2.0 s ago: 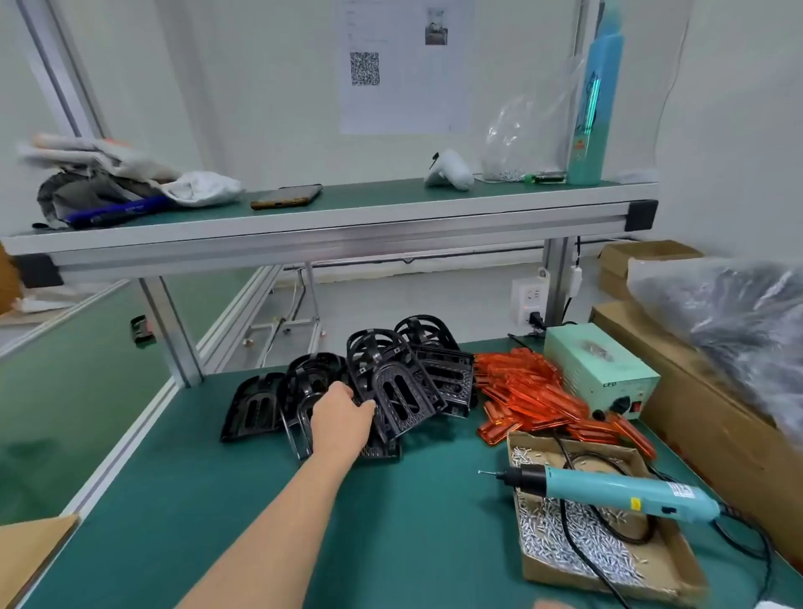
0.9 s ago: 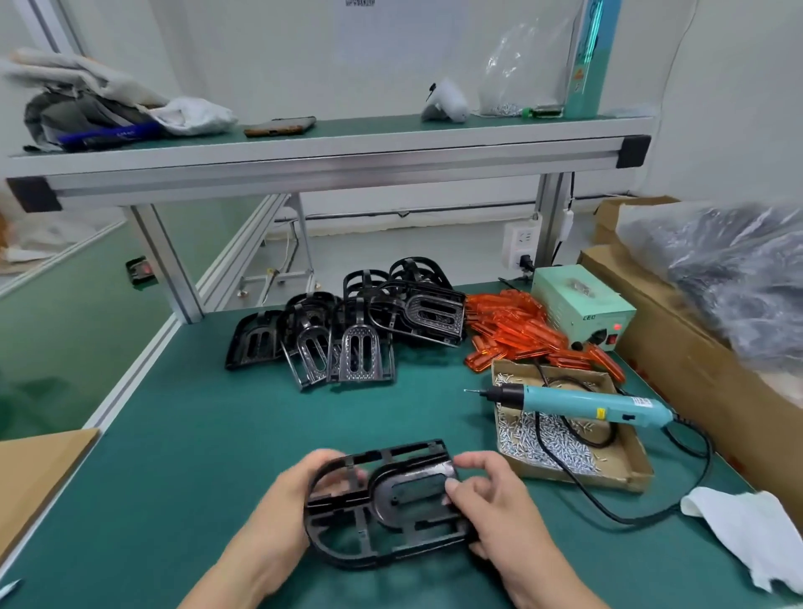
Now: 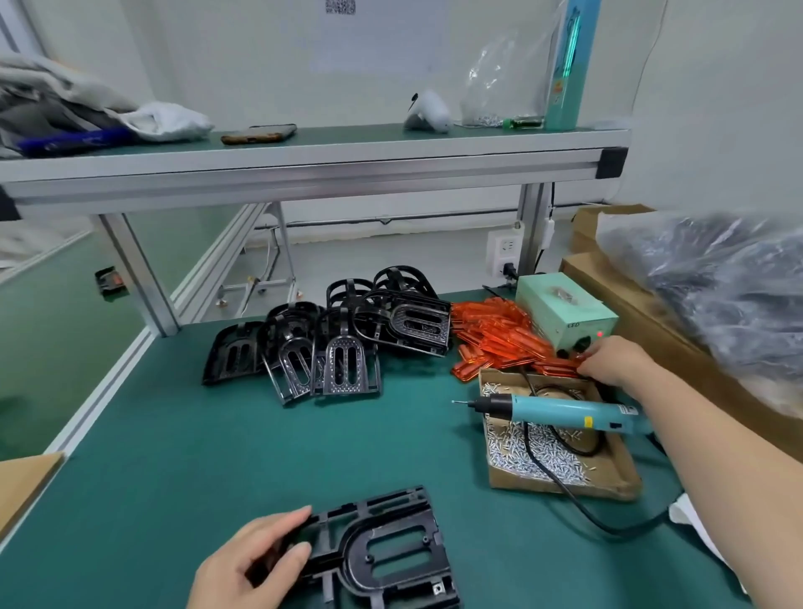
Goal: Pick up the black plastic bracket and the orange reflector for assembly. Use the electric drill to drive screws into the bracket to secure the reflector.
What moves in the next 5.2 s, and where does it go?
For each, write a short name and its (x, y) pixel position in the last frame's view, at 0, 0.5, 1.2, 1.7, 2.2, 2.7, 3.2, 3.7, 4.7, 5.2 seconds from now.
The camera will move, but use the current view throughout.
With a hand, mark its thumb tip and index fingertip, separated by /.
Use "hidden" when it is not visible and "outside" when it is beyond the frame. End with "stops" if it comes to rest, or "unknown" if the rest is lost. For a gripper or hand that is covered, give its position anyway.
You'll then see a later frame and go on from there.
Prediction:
black plastic bracket: (364, 556) (367, 562) (390, 568) stops
orange reflector: (590, 364) (495, 347) (377, 514) (378, 503) (384, 500) (390, 525) (400, 549) (402, 549) (404, 558) (421, 551)
teal electric screwdriver: (561, 412) (561, 412) (561, 412) (561, 412) (561, 412) (561, 412) (561, 412) (561, 412) (571, 381) (602, 375)
left hand: (307, 558)/(316, 525) (302, 555)/(316, 529) (358, 533)/(363, 447) (361, 524)/(361, 455) (372, 536)/(360, 466) (381, 559)/(368, 512) (386, 543)/(390, 530) (390, 546)/(388, 550) (396, 560)/(398, 561) (459, 443)/(464, 445)
right hand: (585, 367)/(588, 362) (499, 351)/(493, 337) (392, 513)/(364, 496) (398, 476)/(372, 485) (404, 470)/(389, 482) (409, 541)/(397, 501) (411, 558)/(400, 513) (432, 493)/(431, 484) (567, 346)/(554, 357) (582, 356)/(570, 348)

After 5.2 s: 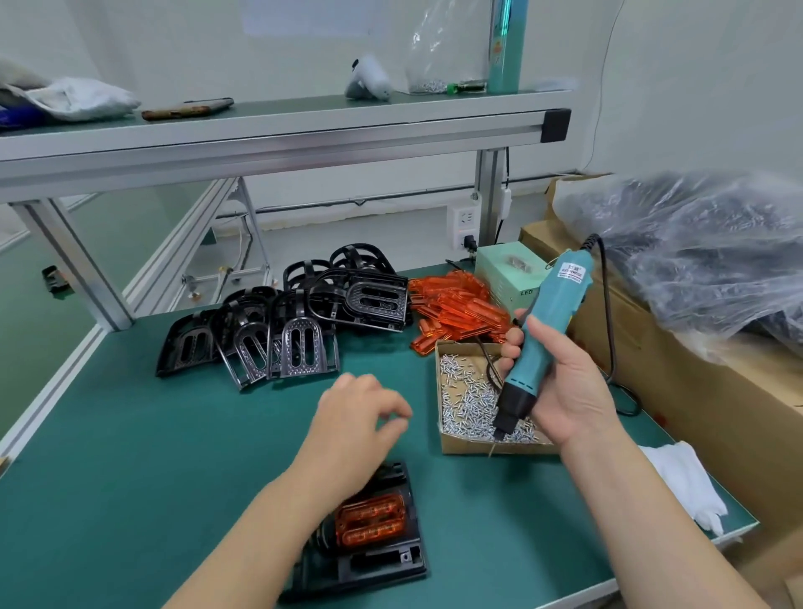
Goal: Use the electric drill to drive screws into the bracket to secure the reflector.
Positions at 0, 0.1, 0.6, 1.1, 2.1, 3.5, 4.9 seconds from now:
teal electric screwdriver: (542, 337) (543, 341) (558, 341) (546, 335) (435, 338) (379, 350) (275, 396)
small silver screw: hidden hidden hidden (465, 413) (366, 476) (332, 492) hidden
left hand: (408, 412)/(414, 414) (439, 392)/(442, 389) (443, 425)/(446, 418) (455, 417)/(466, 421) (367, 484)/(362, 423) (343, 500)/(307, 416) (347, 587)/(303, 458)
right hand: (522, 320)/(514, 312) (519, 324)/(511, 316) (545, 303)/(518, 313) (527, 295)/(517, 301) (415, 298)/(419, 307) (361, 327)/(377, 344) (262, 404)/(285, 403)

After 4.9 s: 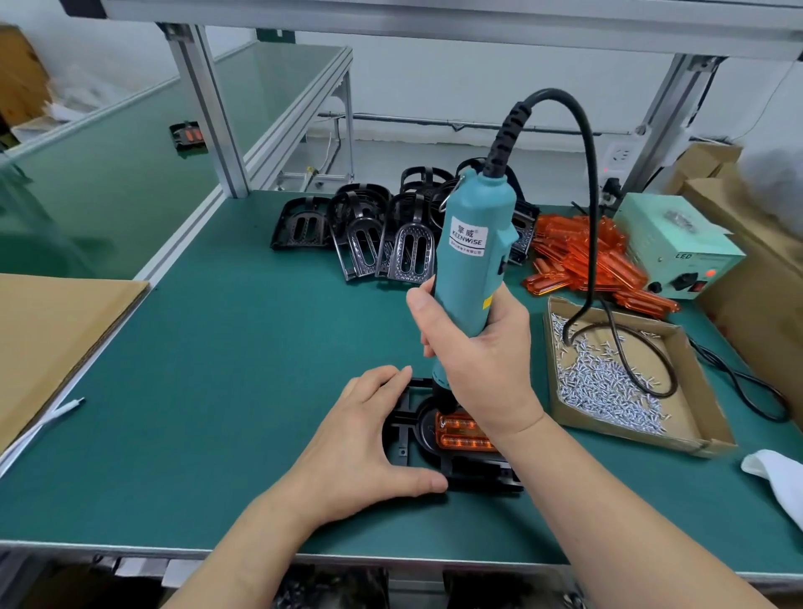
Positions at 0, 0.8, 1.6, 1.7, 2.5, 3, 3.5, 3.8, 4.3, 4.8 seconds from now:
black plastic bracket: (437, 439) (432, 445) (470, 438) stops
teal electric screwdriver: (468, 279) (416, 290) (776, 201) (785, 214) (768, 261) (744, 251) (740, 247) (739, 252) (746, 255) (721, 268)
small silver screw: hidden hidden hidden hidden (589, 351) (557, 341) (548, 339) (547, 342) (551, 344) (546, 352)
left hand: (450, 484)/(411, 359) (448, 485)/(430, 369) (537, 348)/(539, 354) (584, 353)/(568, 354) (588, 359)/(591, 351) (555, 354)/(556, 339) (551, 354)/(549, 338) (550, 355)/(547, 341) (554, 359)/(550, 344) (543, 360)/(549, 344)
right hand: (416, 289)/(430, 297) (374, 320)/(393, 322) (702, 180)/(714, 195) (718, 188)/(728, 208) (737, 215)/(724, 225) (712, 202)/(718, 227) (709, 199)/(713, 222) (708, 202)/(711, 226) (713, 205)/(717, 229) (697, 218)/(702, 236)

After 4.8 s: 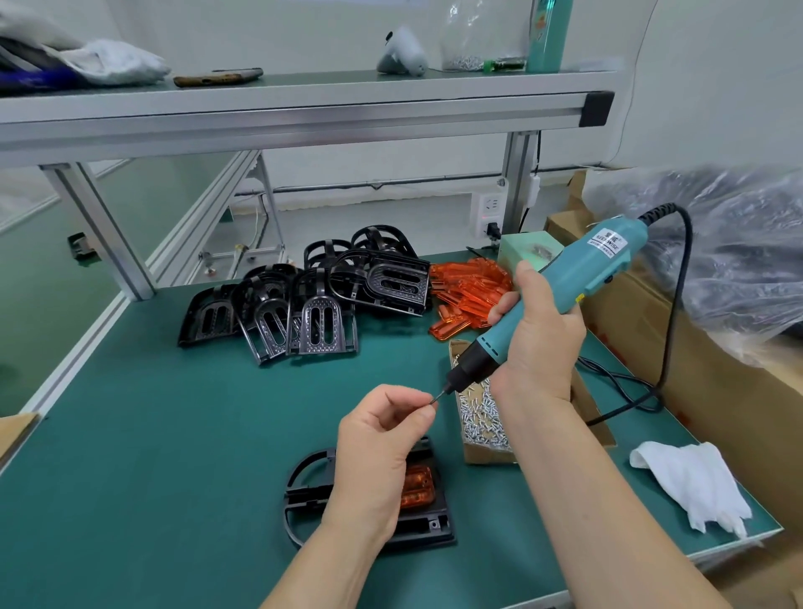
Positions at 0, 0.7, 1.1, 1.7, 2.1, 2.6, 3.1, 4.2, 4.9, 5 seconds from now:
black plastic bracket: (376, 500) (380, 498) (378, 499) (377, 499) (378, 499) (377, 499) (377, 500) (359, 462) (241, 392) (218, 372)
orange reflector: (413, 487) (413, 487) (413, 487) (413, 487) (413, 487) (413, 487) (413, 487) (385, 449) (265, 386) (238, 368)
teal electric screwdriver: (547, 301) (487, 338) (467, 349) (460, 351) (458, 359) (457, 358) (464, 368) (542, 390) (425, 415) (417, 411)
small silver screw: (433, 402) (427, 475) (420, 484) (419, 485) (420, 487) (418, 489) (416, 493) hidden hidden hidden
left hand: (434, 410)/(431, 395) (421, 540)/(387, 420) (421, 540)/(389, 420) (421, 540)/(389, 419) (421, 539)/(390, 417) (422, 538)/(391, 420) (421, 542)/(388, 419) (365, 529)/(331, 390) (247, 440)/(209, 347) (222, 418)/(178, 336)
right hand: (519, 265)/(527, 278) (439, 330)/(446, 346) (418, 343)/(428, 357) (413, 346)/(420, 360) (411, 360)/(427, 388) (406, 359)/(416, 369) (407, 365)/(416, 383) (546, 344)/(532, 361) (421, 373)/(404, 393) (416, 375)/(397, 394)

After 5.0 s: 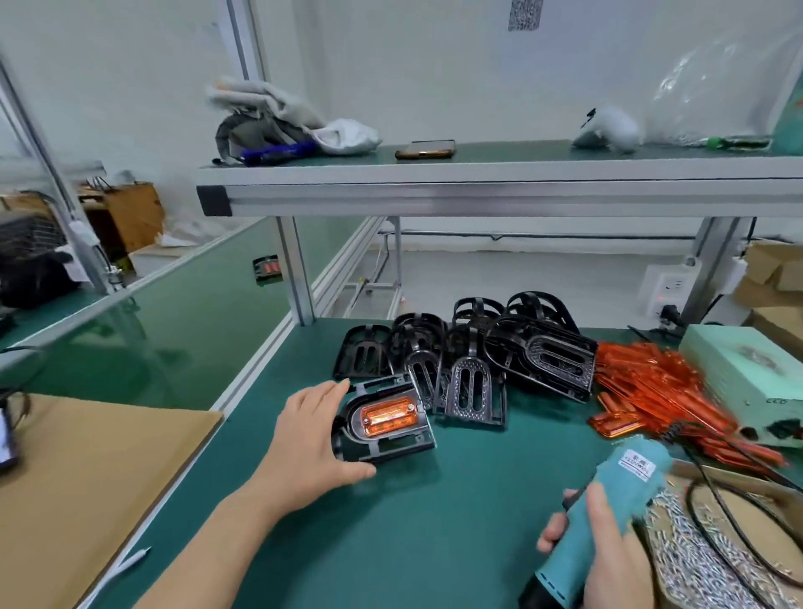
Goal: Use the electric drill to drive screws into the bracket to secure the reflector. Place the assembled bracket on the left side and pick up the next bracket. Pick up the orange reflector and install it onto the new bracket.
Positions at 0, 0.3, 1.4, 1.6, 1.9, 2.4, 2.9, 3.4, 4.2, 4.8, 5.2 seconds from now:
black plastic bracket: (379, 419) hidden hidden (299, 350) stops
orange reflector: (389, 416) hidden hidden (310, 340) stops
teal electric screwdriver: (592, 527) hidden hidden hidden hidden hidden (634, 553) (793, 586) (782, 554) (771, 553) (787, 572)
black plastic bracket: (363, 350) (363, 350) (363, 350) (363, 350) (362, 366) (361, 400) (360, 451) (440, 507) (501, 556) (512, 565) (519, 556)

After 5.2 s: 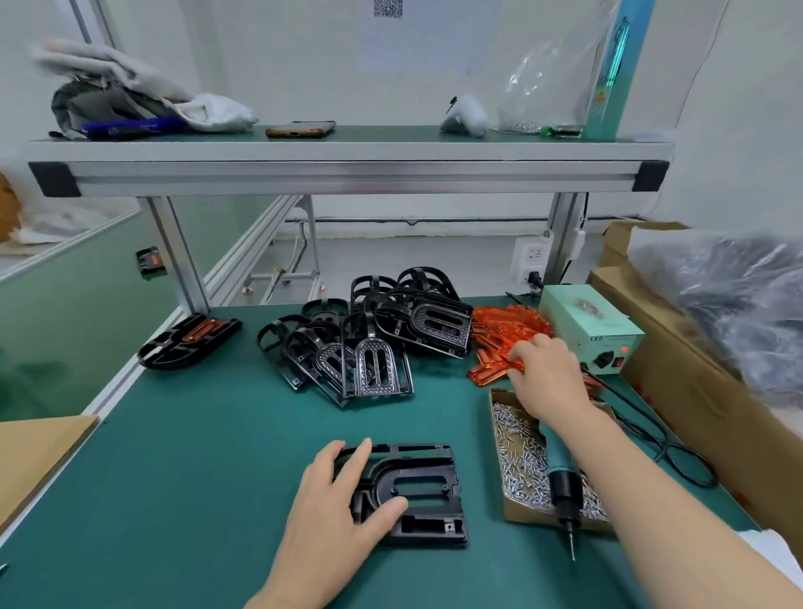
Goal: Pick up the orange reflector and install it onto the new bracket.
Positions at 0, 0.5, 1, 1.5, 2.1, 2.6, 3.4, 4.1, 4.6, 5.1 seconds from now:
black plastic bracket: (399, 493) (404, 504) (401, 510) (394, 520) (401, 524) stops
orange reflector: hidden (490, 339) (494, 343) (447, 397) (408, 447) (409, 451) (410, 454) (412, 503) (415, 516) (418, 514)
left hand: (399, 507)/(369, 435) (386, 492)/(377, 450) (381, 498)/(376, 458) (376, 498)/(360, 448) (394, 464)/(384, 411) (395, 462)/(386, 415) (397, 461)/(389, 416) (405, 513)/(407, 462) (398, 505)/(406, 503) (399, 506)/(405, 511)
right hand: (509, 358)/(510, 349) (493, 361)/(487, 351) (516, 336)/(506, 341) (471, 396)/(471, 400) (433, 439)/(431, 443) (436, 445)/(423, 439) (439, 457)/(440, 441) (436, 488)/(436, 486) (441, 492)/(437, 491) (509, 411)/(514, 418)

